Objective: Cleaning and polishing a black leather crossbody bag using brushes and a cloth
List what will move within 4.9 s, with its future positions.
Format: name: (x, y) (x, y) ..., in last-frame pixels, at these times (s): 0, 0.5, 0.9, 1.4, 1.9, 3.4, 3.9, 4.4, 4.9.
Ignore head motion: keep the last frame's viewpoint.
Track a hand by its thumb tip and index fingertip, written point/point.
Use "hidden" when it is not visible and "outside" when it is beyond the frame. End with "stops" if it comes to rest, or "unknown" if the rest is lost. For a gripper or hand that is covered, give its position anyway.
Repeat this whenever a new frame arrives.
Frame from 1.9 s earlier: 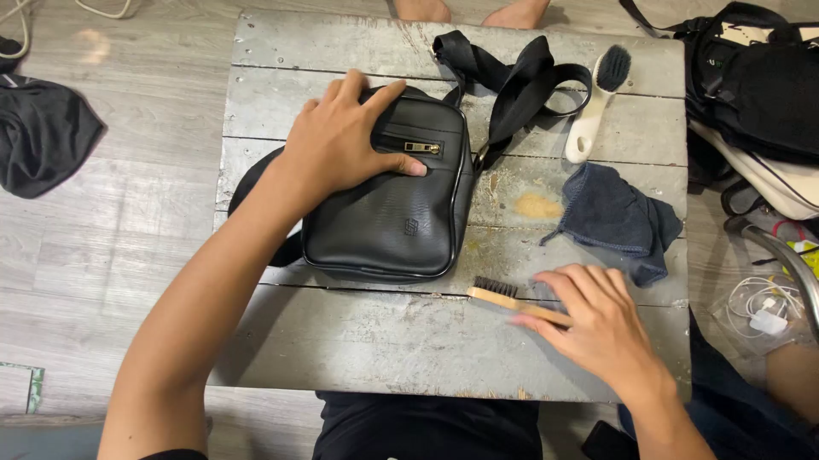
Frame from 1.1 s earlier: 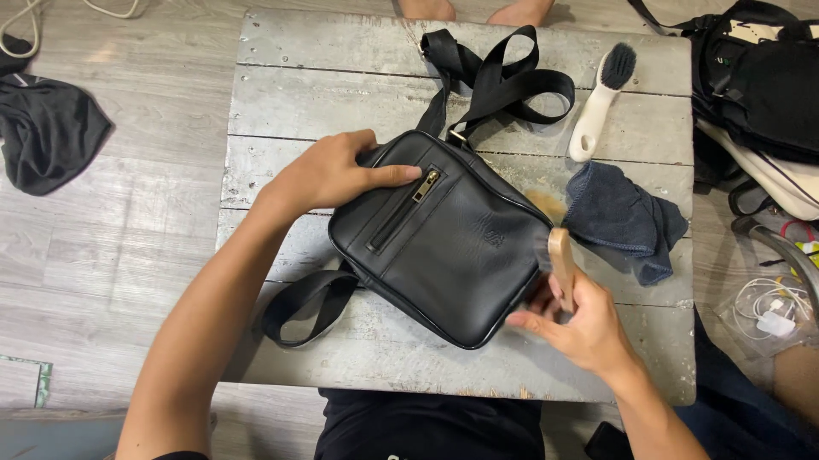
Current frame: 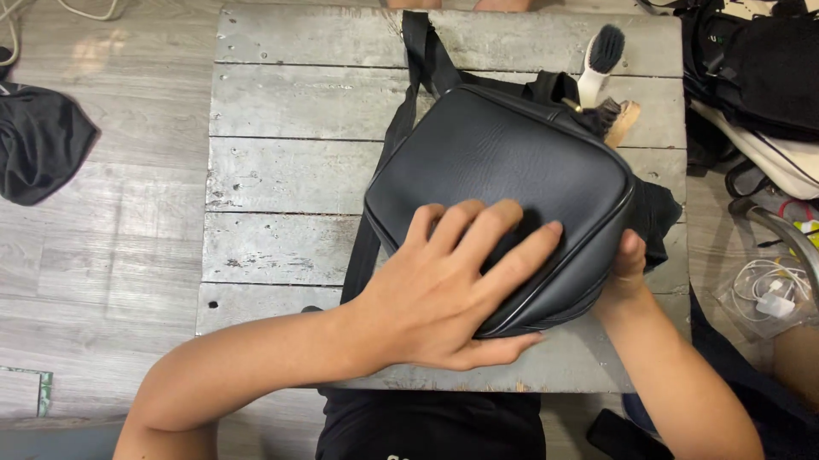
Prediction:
black leather crossbody bag: (499, 198) (433, 187) (402, 181) (392, 172) (386, 166) (372, 161) stops
wooden-handled brush: (617, 128) (547, 149) (537, 167) (565, 175) (499, 216) (485, 209) (484, 194) (481, 206) (479, 199)
left hand: (543, 335)/(551, 228) (493, 229)/(482, 178) (506, 200)/(518, 181) (492, 177)/(492, 162) (460, 170)/(471, 159) (461, 154)/(464, 149) (462, 153)/(466, 147) (456, 146)/(459, 148) (459, 144)/(460, 146)
right hand: (568, 237)/(536, 199) (513, 220)/(496, 182) (481, 226)/(499, 178) (541, 197)/(528, 222) (493, 250)/(487, 253) (491, 246)/(493, 204) (489, 220)/(486, 178) (483, 247)/(493, 209) (478, 237)/(485, 194)

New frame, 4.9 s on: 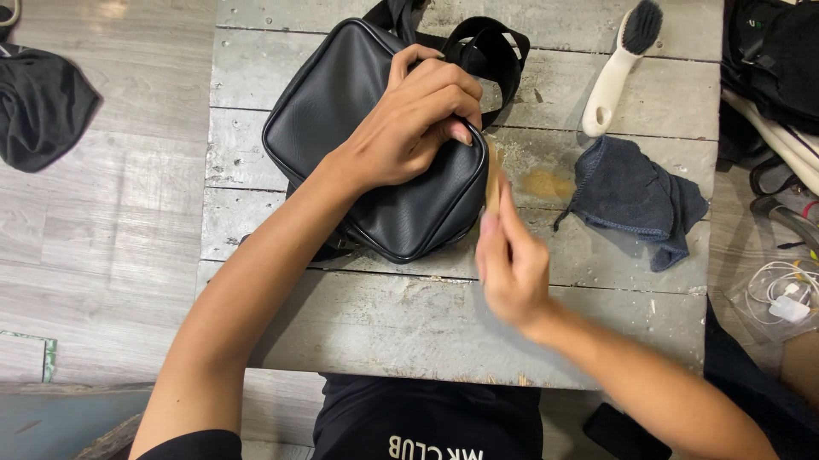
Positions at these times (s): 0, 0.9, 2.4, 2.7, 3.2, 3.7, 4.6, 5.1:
black leather crossbody bag: (376, 138) (373, 135) (374, 140) (374, 138) (383, 133) (384, 124) (397, 118) (394, 116)
wooden-handled brush: (493, 185) (470, 197) (427, 263) (426, 249) (547, 170) (451, 223) (467, 187) (434, 226)
left hand: (475, 124)/(476, 127) (464, 108)/(467, 118) (474, 119)/(472, 125) (483, 130)/(479, 128) (432, 274)/(439, 214) (424, 231)/(407, 216) (430, 175)/(422, 188) (446, 177)/(434, 190)
right hand: (490, 226)/(499, 180) (507, 203)/(488, 194) (464, 258)/(422, 264) (479, 250)/(435, 248) (547, 198)/(571, 145) (480, 238)/(467, 211) (497, 188)/(475, 173) (446, 217)/(430, 220)

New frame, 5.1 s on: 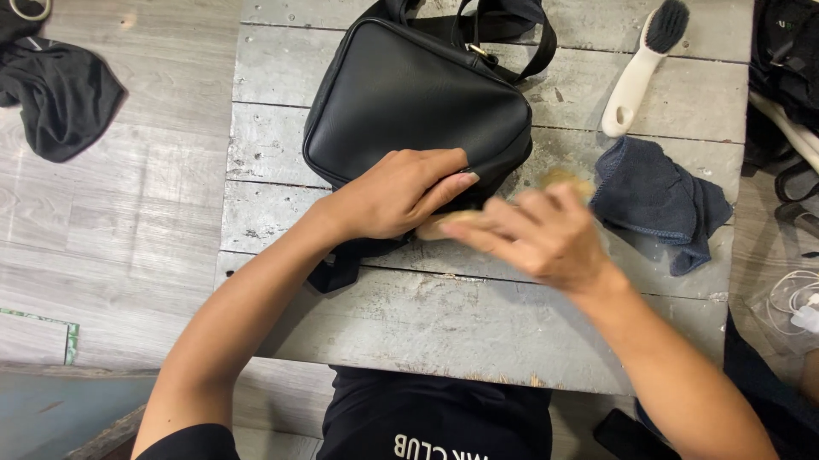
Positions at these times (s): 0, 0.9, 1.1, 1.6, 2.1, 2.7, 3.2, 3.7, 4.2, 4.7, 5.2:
black leather crossbody bag: (417, 115) (414, 117) (410, 117) (405, 118) (406, 115) (404, 117) (401, 114) (396, 113) (399, 114) (416, 126) (418, 125)
wooden-handled brush: (454, 225) (475, 219) (522, 192) (493, 204) (496, 204) (445, 230) (491, 237) (521, 242) stops
dark blue-grey cloth: (660, 199) (660, 199) (660, 199) (660, 199) (660, 199) (660, 199) (660, 199) (636, 180) (634, 169) (479, 238) (536, 205)
left hand: (468, 176)/(455, 189) (461, 188)/(449, 198) (453, 186)/(427, 193) (443, 191)/(426, 202) (441, 191)/(428, 202) (451, 193)/(437, 201) (439, 182)/(418, 192) (455, 212)/(429, 204) (434, 204)/(406, 202) (447, 217)/(425, 215) (449, 214)/(426, 213)
right hand: (466, 216)/(450, 219) (488, 217)/(469, 216) (534, 182)/(520, 186) (510, 202)/(497, 204) (524, 199)/(507, 206) (453, 227)/(446, 231) (532, 225)/(496, 222) (590, 172)/(625, 155) (623, 175)/(653, 147) (470, 239)/(461, 230) (512, 217)/(517, 198)

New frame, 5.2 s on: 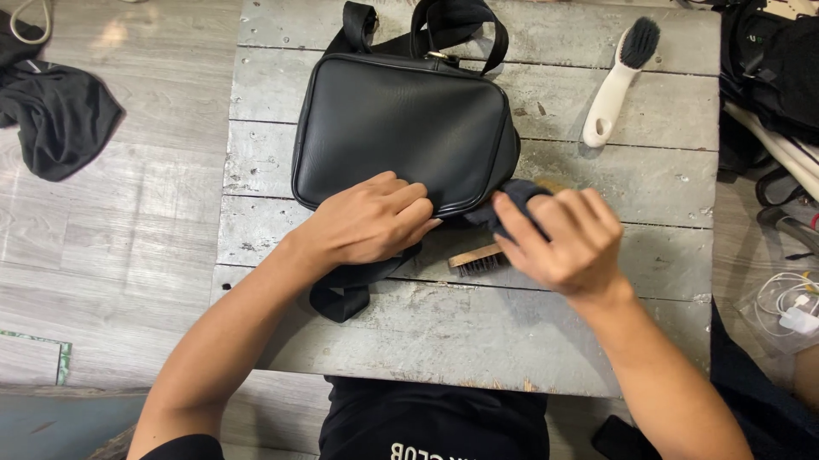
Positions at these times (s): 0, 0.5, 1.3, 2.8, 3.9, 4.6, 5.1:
black leather crossbody bag: (404, 135) (388, 139) (387, 138) (391, 136) (377, 135) (392, 129) (392, 129)
dark blue-grey cloth: (516, 208) (568, 170) (531, 183) (534, 180) (545, 177) (512, 201) (500, 215)
left hand: (436, 220)/(415, 219) (425, 233)/(397, 221) (471, 222)/(449, 221) (465, 248)/(435, 227) (491, 195)/(449, 192) (474, 205)/(452, 206) (473, 202)/(452, 206)
right hand: (497, 222)/(501, 203) (560, 163)/(564, 156) (516, 187)/(527, 171) (541, 159)/(550, 158) (570, 145)/(572, 155) (491, 210)/(490, 189) (484, 226)/(485, 217)

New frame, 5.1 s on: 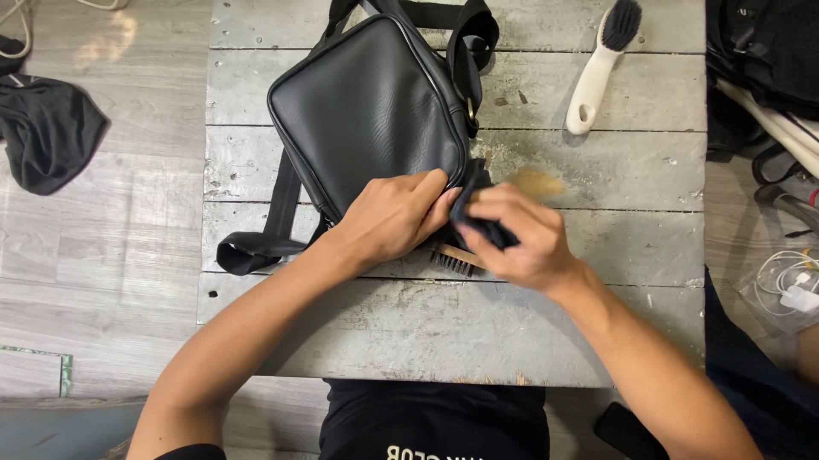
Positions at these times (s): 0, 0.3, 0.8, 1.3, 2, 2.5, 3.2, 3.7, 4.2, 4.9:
black leather crossbody bag: (369, 128) (371, 130) (377, 132) (379, 135) (384, 136) (327, 106) (232, 126) (376, 172) (377, 190) (400, 211)
wooden-handled brush: (463, 259) (463, 259) (463, 259) (463, 259) (463, 259) (465, 264) (471, 250) (596, 135) (581, 163) (504, 163)
dark blue-grey cloth: (480, 211) (493, 185) (496, 187) (498, 176) (555, 180) (562, 179) stops
left hand: (454, 198)/(434, 203) (455, 201)/(435, 205) (461, 211)/(440, 212) (460, 212)/(440, 213) (442, 220)/(441, 227) (262, 129)/(256, 73) (134, 164)/(157, 136) (471, 286)/(432, 269) (441, 171)/(432, 97) (363, 131)/(319, 136)
right hand: (467, 223)/(466, 214) (469, 193)/(481, 185) (486, 187)/(496, 179) (492, 177)/(499, 171) (609, 160)/(607, 162) (464, 307)/(495, 255) (486, 258)/(495, 244) (533, 195)/(615, 167) (576, 190)/(608, 195) (538, 189)/(528, 155)

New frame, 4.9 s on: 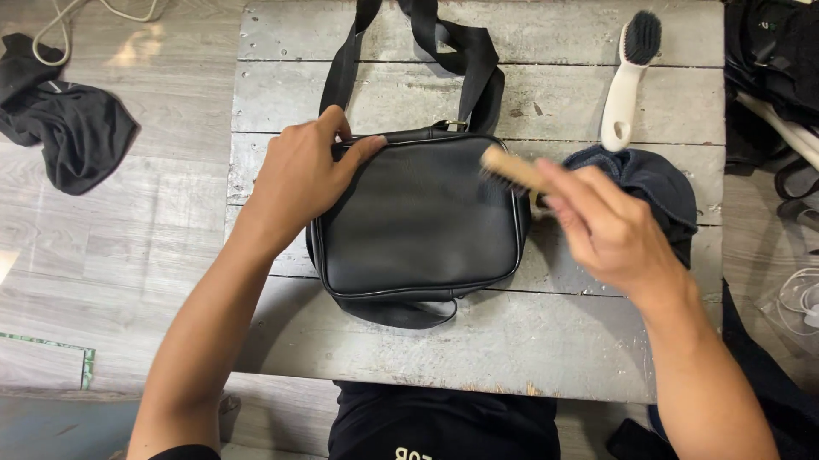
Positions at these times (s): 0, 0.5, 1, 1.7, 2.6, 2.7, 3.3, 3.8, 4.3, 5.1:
black leather crossbody bag: (416, 217) (424, 222) (424, 223) (421, 223) (423, 223) (423, 222) (424, 222) (430, 184) (437, 184) (439, 173)
wooden-handled brush: (522, 174) (573, 118) (669, 84) (675, 88) (668, 90) stops
white-handled brush: (628, 80) (628, 80) (628, 80) (628, 80) (633, 67) (649, 49) (578, 121) (530, 150) (546, 144) (494, 198)
left hand: (382, 139)/(340, 144) (379, 159)/(387, 140) (369, 167)/(383, 143) (364, 156)/(385, 144) (371, 157)/(386, 147) (370, 156)/(386, 147) (370, 154)/(385, 145) (356, 145)/(362, 129) (356, 165)/(365, 158) (416, 285)/(441, 188)
right hand: (553, 199)/(543, 165) (604, 153)/(605, 121) (683, 116)/(698, 79) (673, 95)/(718, 65) (634, 99)/(632, 126) (662, 85)/(647, 123) (554, 173)/(573, 159) (540, 179)/(538, 139) (565, 164)/(567, 132) (523, 229)/(516, 193)

